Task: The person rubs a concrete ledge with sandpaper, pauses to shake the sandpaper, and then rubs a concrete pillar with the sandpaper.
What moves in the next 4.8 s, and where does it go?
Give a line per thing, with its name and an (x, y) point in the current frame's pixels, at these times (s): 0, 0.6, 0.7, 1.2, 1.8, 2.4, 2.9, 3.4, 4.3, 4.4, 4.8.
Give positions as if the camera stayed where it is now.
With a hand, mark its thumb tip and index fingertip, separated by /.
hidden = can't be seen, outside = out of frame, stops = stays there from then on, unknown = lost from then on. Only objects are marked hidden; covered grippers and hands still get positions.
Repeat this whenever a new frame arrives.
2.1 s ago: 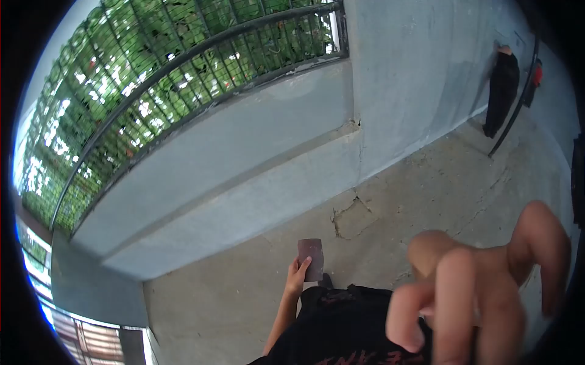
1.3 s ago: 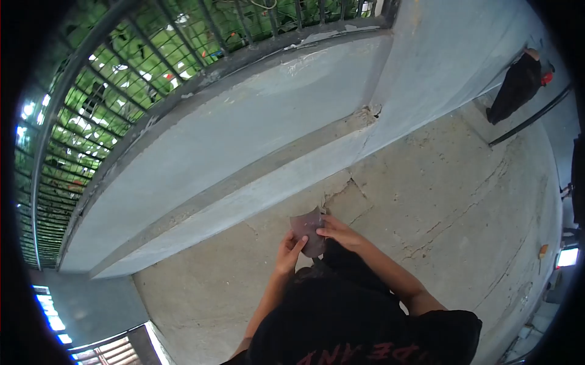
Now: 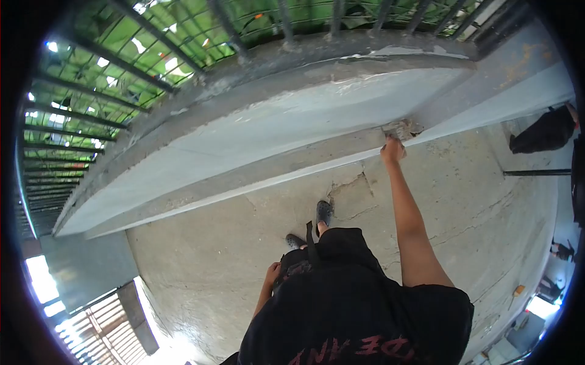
reddish-brown sandpaper sheet: (390, 137) (285, 186) (333, 156) (241, 242) (352, 141) (225, 251) (367, 142) (331, 167) (350, 156) (404, 134) (393, 100)
left hand: (280, 264)/(282, 263) (276, 275)/(280, 274) (276, 278)/(280, 276) (278, 278)/(281, 277) (277, 284)/(280, 282) (277, 287)/(280, 284) (275, 280)/(279, 278) (274, 273)/(279, 271) (275, 266)/(277, 265) (274, 266)/(276, 266) (274, 261)/(277, 260)
right hand: (382, 145)/(383, 139) (297, 195)/(297, 192) (335, 169)/(335, 165) (254, 238)/(254, 234) (344, 151)/(348, 147) (236, 251)/(231, 250) (363, 152)/(362, 145) (329, 169)/(328, 170) (352, 157)/(351, 159) (407, 136)/(405, 133) (384, 104)/(395, 97)

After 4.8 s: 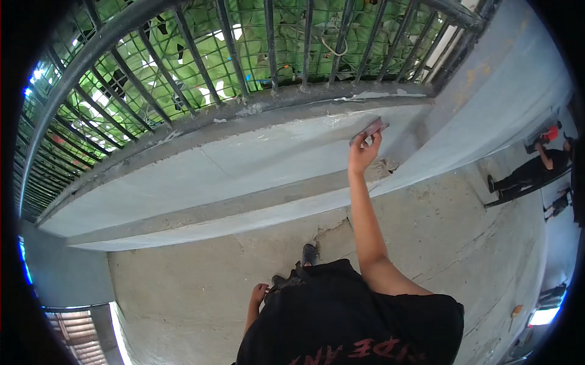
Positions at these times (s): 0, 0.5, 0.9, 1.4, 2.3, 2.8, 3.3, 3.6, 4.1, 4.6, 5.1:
reddish-brown sandpaper sheet: (369, 131) (377, 126) (395, 121) (423, 115) (421, 121) (415, 119) (415, 112) (413, 112) (412, 112) (400, 112) (367, 116)
left hand: (265, 286)/(268, 286) (272, 293)/(272, 295) (273, 289)/(274, 289) (268, 291)/(270, 291) (276, 278)/(274, 279) (277, 278)/(276, 279) (275, 278)/(276, 278) (278, 272)/(279, 272) (272, 269)/(275, 270) (254, 270)/(258, 271) (252, 270)/(254, 272)
right hand: (363, 134)/(371, 129) (371, 124)/(383, 116) (393, 121)/(400, 116) (413, 118)/(413, 117) (414, 122)/(419, 118) (411, 119)/(410, 119) (412, 111)/(413, 109) (414, 113)/(417, 110) (406, 114)/(415, 104) (394, 118)/(405, 108) (363, 126)/(373, 109)

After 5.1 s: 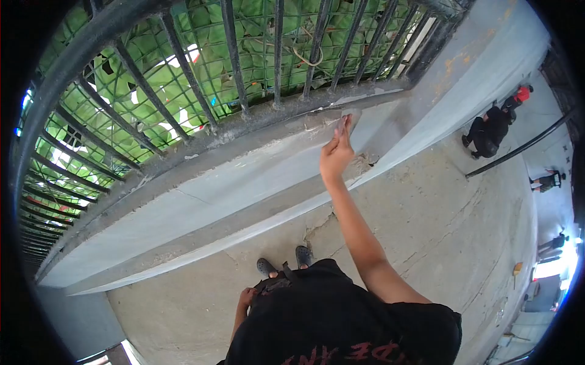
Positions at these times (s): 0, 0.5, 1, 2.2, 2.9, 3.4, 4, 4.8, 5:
reddish-brown sandpaper sheet: (347, 123) (331, 134) (303, 153) (321, 177) (368, 121) (393, 131) (525, 217) (535, 184) (535, 202)
left hand: (253, 288)/(255, 289) (253, 290)/(255, 291) (244, 293)/(245, 294) (293, 235)/(296, 229) (362, 269)/(362, 263) (493, 323)/(491, 320) (485, 285)/(484, 284) (534, 317)/(533, 318) (535, 317)/(540, 315)
right hand: (344, 134)/(353, 115) (329, 142)/(332, 126) (302, 162)/(301, 152) (324, 188)/(325, 179) (373, 133)/(363, 120) (393, 148)/(387, 125) (525, 227)/(514, 232) (547, 186)/(546, 192) (549, 197)/(549, 206)

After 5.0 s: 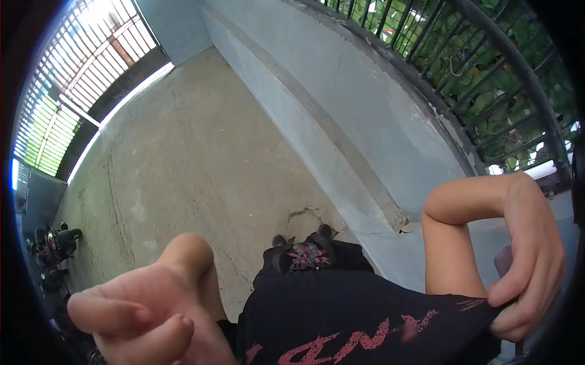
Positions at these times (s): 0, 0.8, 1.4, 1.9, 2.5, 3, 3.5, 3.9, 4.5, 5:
reddish-brown sandpaper sheet: (505, 263) (469, 301) (376, 229) (335, 244) (467, 252) (496, 225) (359, 208) (344, 239) (329, 234) (335, 223)
left hand: outside outside (308, 263)/(309, 257) (315, 252)/(311, 248) (379, 301)/(379, 301) (469, 277)/(434, 298) (317, 224)/(319, 225) (297, 264)/(299, 256) (295, 255)/(299, 254) (294, 257)/(300, 256)
right hand: (527, 287)/(508, 327) (500, 316)/(502, 342) (377, 250)/(348, 235) (344, 261)/(329, 250) (456, 263)/(456, 281) (492, 242)/(494, 286) (359, 226)/(348, 206) (348, 260)/(336, 250) (339, 248)/(318, 244) (349, 227)/(337, 239)

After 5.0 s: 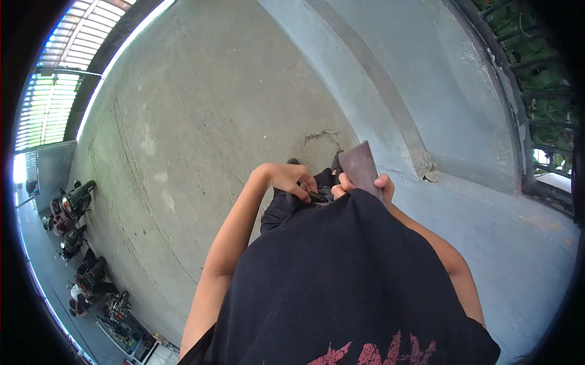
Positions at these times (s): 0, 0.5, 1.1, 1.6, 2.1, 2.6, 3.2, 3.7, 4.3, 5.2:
reddish-brown sandpaper sheet: (361, 170) (374, 149) (496, 348) hidden hidden hidden outside outside outside outside
left hand: (306, 201)/(313, 200) (318, 195)/(321, 188) unknown
right hand: (379, 179)/(360, 191) (405, 148)/(379, 162) unknown

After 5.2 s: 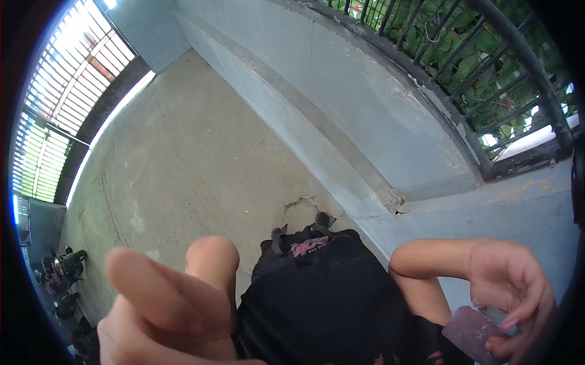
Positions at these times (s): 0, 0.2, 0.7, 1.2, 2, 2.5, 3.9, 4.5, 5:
reddish-brown sandpaper sheet: (475, 334) (476, 332) (488, 325) (408, 213) (380, 230) (390, 218) (368, 199) (361, 202) (358, 206)
left hand: (216, 321)/(196, 312) (177, 301)/(176, 310) unknown
right hand: (508, 351)/(491, 355) (501, 349)/(488, 346) (505, 343)/(494, 342) (410, 231)/(389, 217) (375, 240)/(364, 238) (382, 218)/(385, 214) (363, 195)/(363, 199) (356, 199)/(356, 204) (353, 204)/(356, 207)

